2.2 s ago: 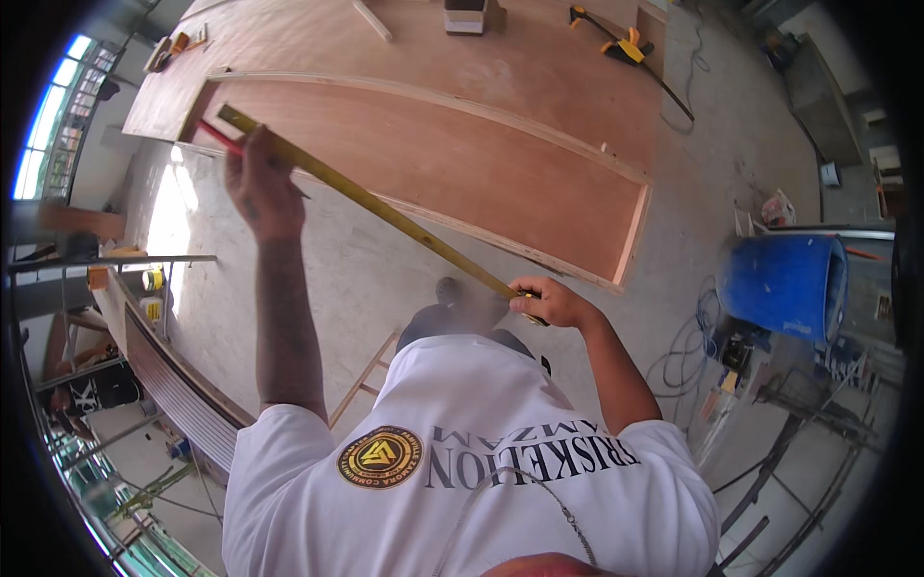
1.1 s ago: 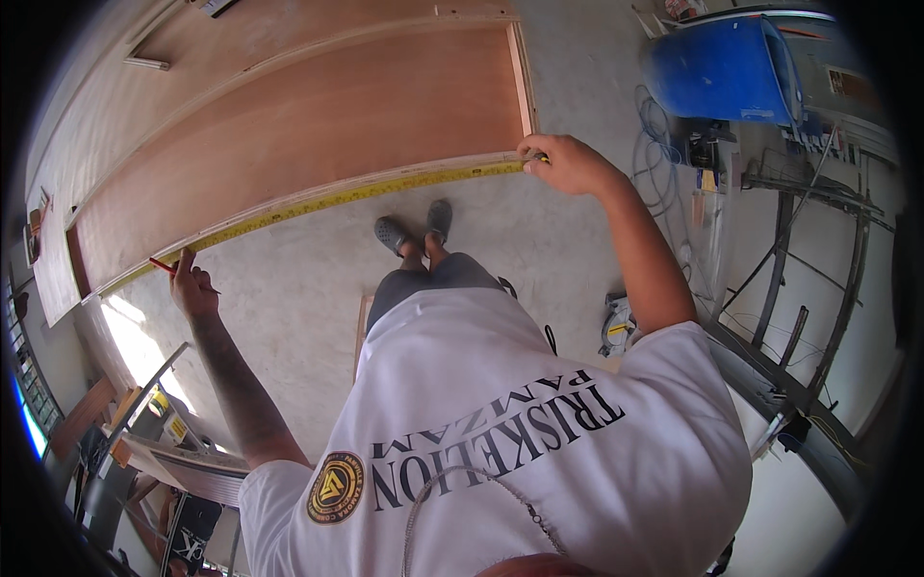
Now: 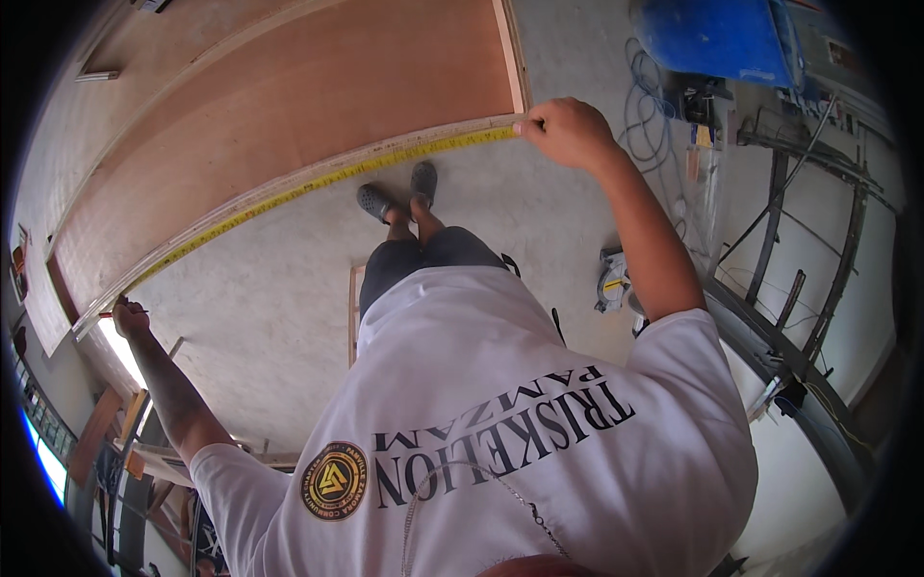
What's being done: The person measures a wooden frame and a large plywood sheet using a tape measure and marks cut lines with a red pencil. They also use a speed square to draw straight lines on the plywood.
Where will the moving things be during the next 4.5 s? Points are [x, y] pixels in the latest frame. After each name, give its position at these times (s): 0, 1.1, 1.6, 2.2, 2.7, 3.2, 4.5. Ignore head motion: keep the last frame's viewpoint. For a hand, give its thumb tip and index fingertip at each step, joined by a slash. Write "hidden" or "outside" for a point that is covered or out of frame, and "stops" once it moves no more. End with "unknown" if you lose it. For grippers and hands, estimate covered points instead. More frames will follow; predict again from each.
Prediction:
yellow tape measure: [315, 183] [320, 164] [305, 165] [243, 231] [240, 223] [191, 266] [271, 202]
red carpenter pencil: [121, 313] [109, 305] [109, 323] [156, 309] [164, 315] [147, 317] [140, 294]
left hand: [121, 302]/[118, 289] [114, 283]/[112, 281] [108, 296]/[108, 295] [134, 303]/[147, 299] [155, 306]/[165, 295] [147, 303]/[148, 296] [135, 293]/[141, 284]
right hand: [523, 126]/[536, 131] [528, 111]/[549, 109] [514, 99]/[533, 96] [524, 132]/[558, 137] [520, 133]/[555, 137] [531, 144]/[562, 148] [512, 122]/[543, 127]

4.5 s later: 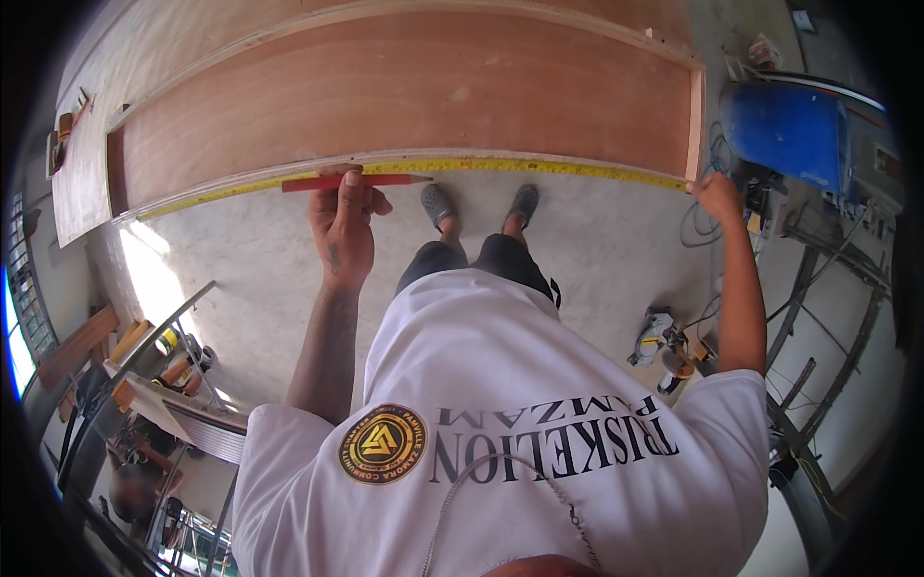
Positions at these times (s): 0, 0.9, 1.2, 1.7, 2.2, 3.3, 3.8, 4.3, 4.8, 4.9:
yellow tape measure: [448, 164] [476, 155] [477, 157] [467, 158] [458, 154] [461, 151] [361, 170] [337, 186] stops
red carpenter pencil: [354, 180] [398, 147] [396, 152] [396, 152] [393, 151] [395, 145] [213, 231] [208, 238] [195, 239] [195, 238]
left hand: [349, 176]/[358, 171] [425, 141]/[425, 139] [422, 147]/[422, 146] [424, 146]/[423, 146] [428, 143]/[425, 144] [428, 138]/[426, 140] [208, 215]/[214, 205] [199, 221]/[212, 216] [199, 214]/[202, 210] [198, 214]/[202, 211]
right hand: [690, 183]/[705, 193] [683, 174]/[698, 185] [682, 174]/[699, 186] [678, 177]/[694, 185] [679, 173]/[694, 180] [680, 168]/[694, 177] [689, 182]/[704, 192] [699, 200]/[716, 209] stops

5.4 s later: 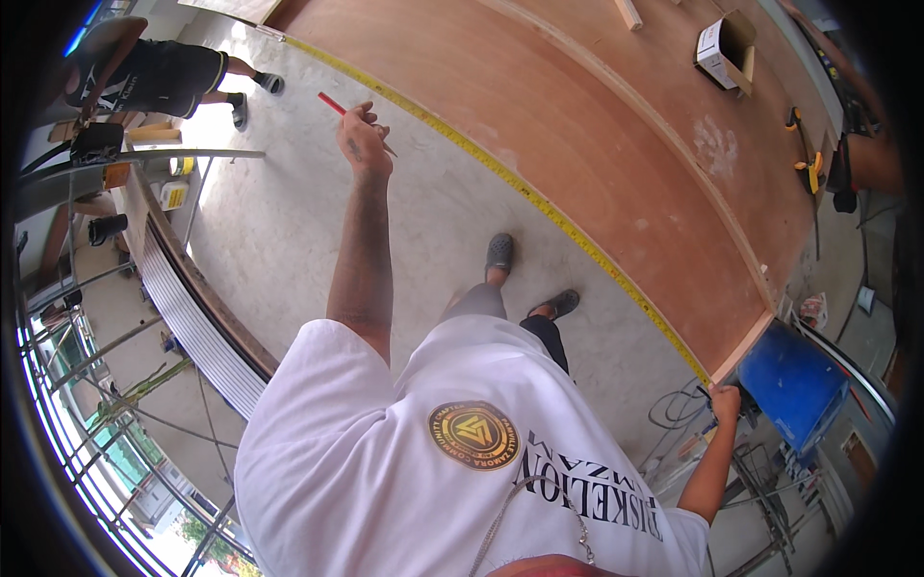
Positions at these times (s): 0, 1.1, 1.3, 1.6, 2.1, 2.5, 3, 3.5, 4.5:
yellow tape measure: [528, 193] [524, 189] [512, 191] [517, 198] [541, 199] [559, 202] [561, 199] [557, 200] [512, 169]
red carpenter pencil: [346, 114] [370, 86] [370, 86] [377, 83] [381, 77] [392, 83] [403, 80] [404, 72] [249, 106]
left hand: [354, 104]/[370, 99] [410, 80]/[410, 79] [410, 85]/[408, 84] [417, 86]/[412, 88] [407, 94]/[406, 92] [409, 95]/[399, 94] [413, 91]/[401, 90] [415, 84]/[398, 85] [265, 78]/[273, 78]

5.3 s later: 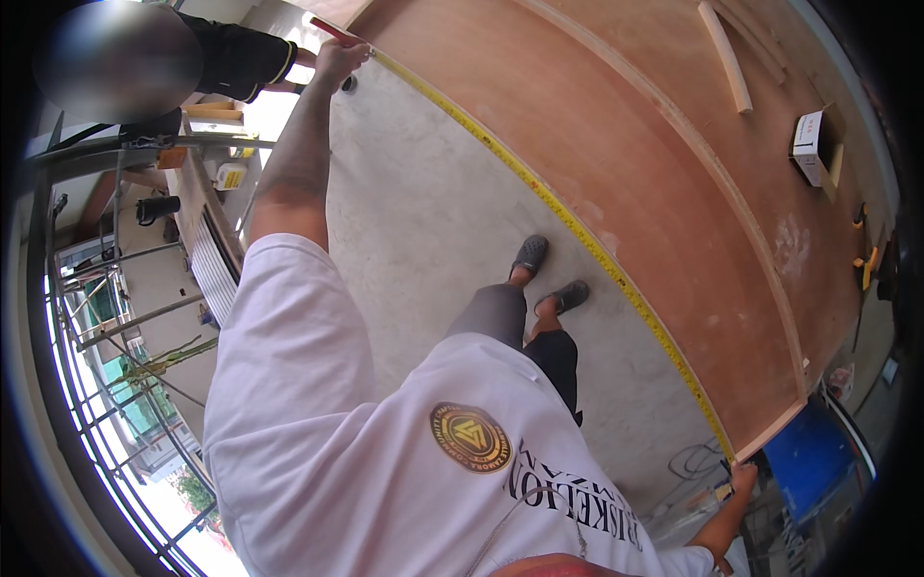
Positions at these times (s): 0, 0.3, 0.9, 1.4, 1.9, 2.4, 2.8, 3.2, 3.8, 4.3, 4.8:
yellow tape measure: [577, 229] [573, 225] [573, 224] [573, 226] [572, 227] [567, 230] [574, 230] [600, 242] [528, 276] [439, 167] [396, 41]
red carpenter pencil: [338, 33] [337, 27] [334, 28] [336, 22] [327, 29] [322, 29] [329, 33] [308, 183] [365, 301] [314, 251] [303, 171]
left hand: [366, 46]/[365, 47] [370, 45]/[366, 44] [371, 44]/[367, 41] [371, 42]/[371, 38] [366, 42]/[367, 37] [363, 42]/[362, 38] [370, 46]/[368, 43] [345, 187]/[345, 185] [389, 318]/[387, 317] [332, 266]/[330, 266] [314, 184]/[315, 185]
right hand: [734, 460]/[736, 471] [730, 460]/[733, 469] [731, 460]/[733, 469] [732, 461]/[734, 471] [732, 461]/[734, 472] [733, 459]/[735, 470] [734, 462]/[736, 474] [732, 486]/[731, 492] [634, 436]/[643, 412] [486, 318]/[496, 281] [342, 107]/[367, 68]

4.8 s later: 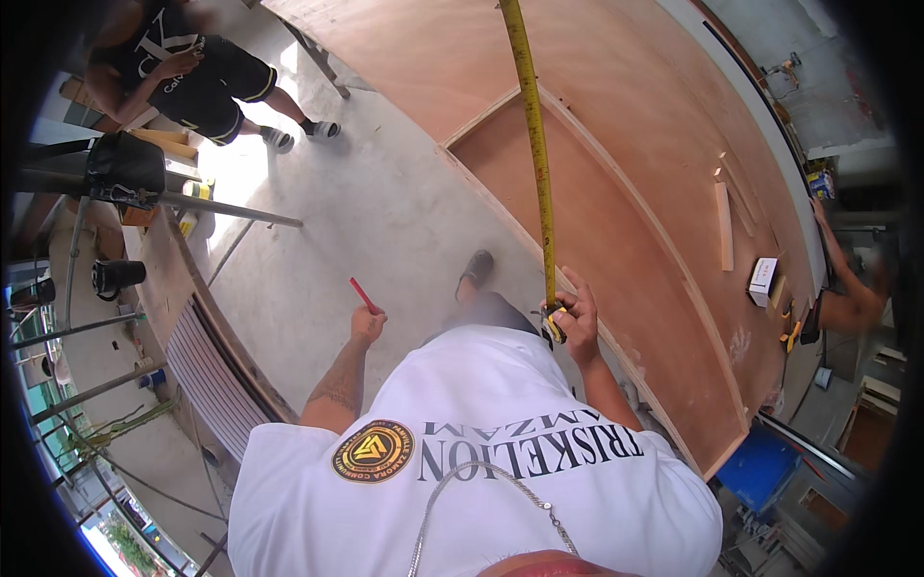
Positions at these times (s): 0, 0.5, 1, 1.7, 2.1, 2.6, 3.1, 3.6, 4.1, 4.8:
yellow tape measure: [547, 216] [465, 109] [408, 25] stops
red carpenter pencil: [365, 299] [307, 212] [277, 106] outside [568, 105] [517, 196] [532, 182] [515, 183] [507, 186] [505, 187]
orange speed square: outside outside outside outside [457, 15] outside [487, 143] [488, 148] stops
left hand: [384, 318]/[381, 316] [326, 227]/[324, 227] [291, 116]/[290, 119] outside outside outside [459, 149]/[473, 140] [459, 140]/[498, 128] stops
right hand: [558, 317]/[565, 271] [463, 49]/[480, 37] outside outside [551, 87]/[546, 92] [505, 181]/[500, 181] [535, 165]/[527, 160] [512, 161]/[511, 160] [504, 164]/[502, 165] [500, 166]/[501, 166]

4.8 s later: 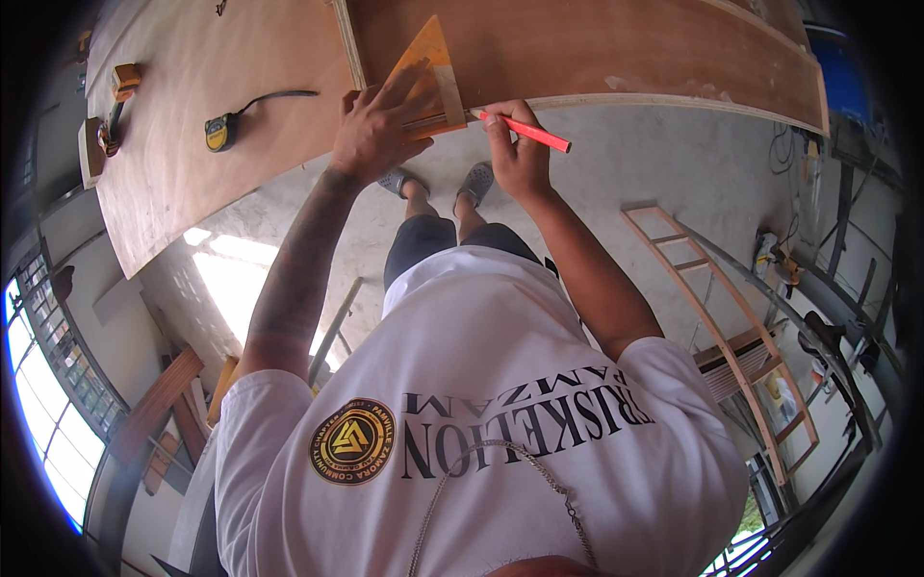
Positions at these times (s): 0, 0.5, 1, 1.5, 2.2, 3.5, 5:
red carpenter pencil: [523, 130] [524, 131] [501, 161] [502, 161] [531, 236] [778, 144] [753, 131]
orange speed square: [429, 81] [431, 82] [429, 82] [428, 81] [427, 85] [746, 84] [740, 78]
left hand: [418, 142]/[437, 92] [421, 140]/[439, 90] [422, 140]/[437, 92] [419, 139]/[436, 91] [419, 140]/[434, 93] [700, 112]/[718, 82] [699, 104]/[713, 76]
right hand: [492, 118]/[491, 116] [494, 118]/[492, 117] [476, 135]/[476, 124] [474, 135]/[476, 124] [515, 206]/[515, 192] [776, 124]/[767, 112] [744, 112]/[746, 110]

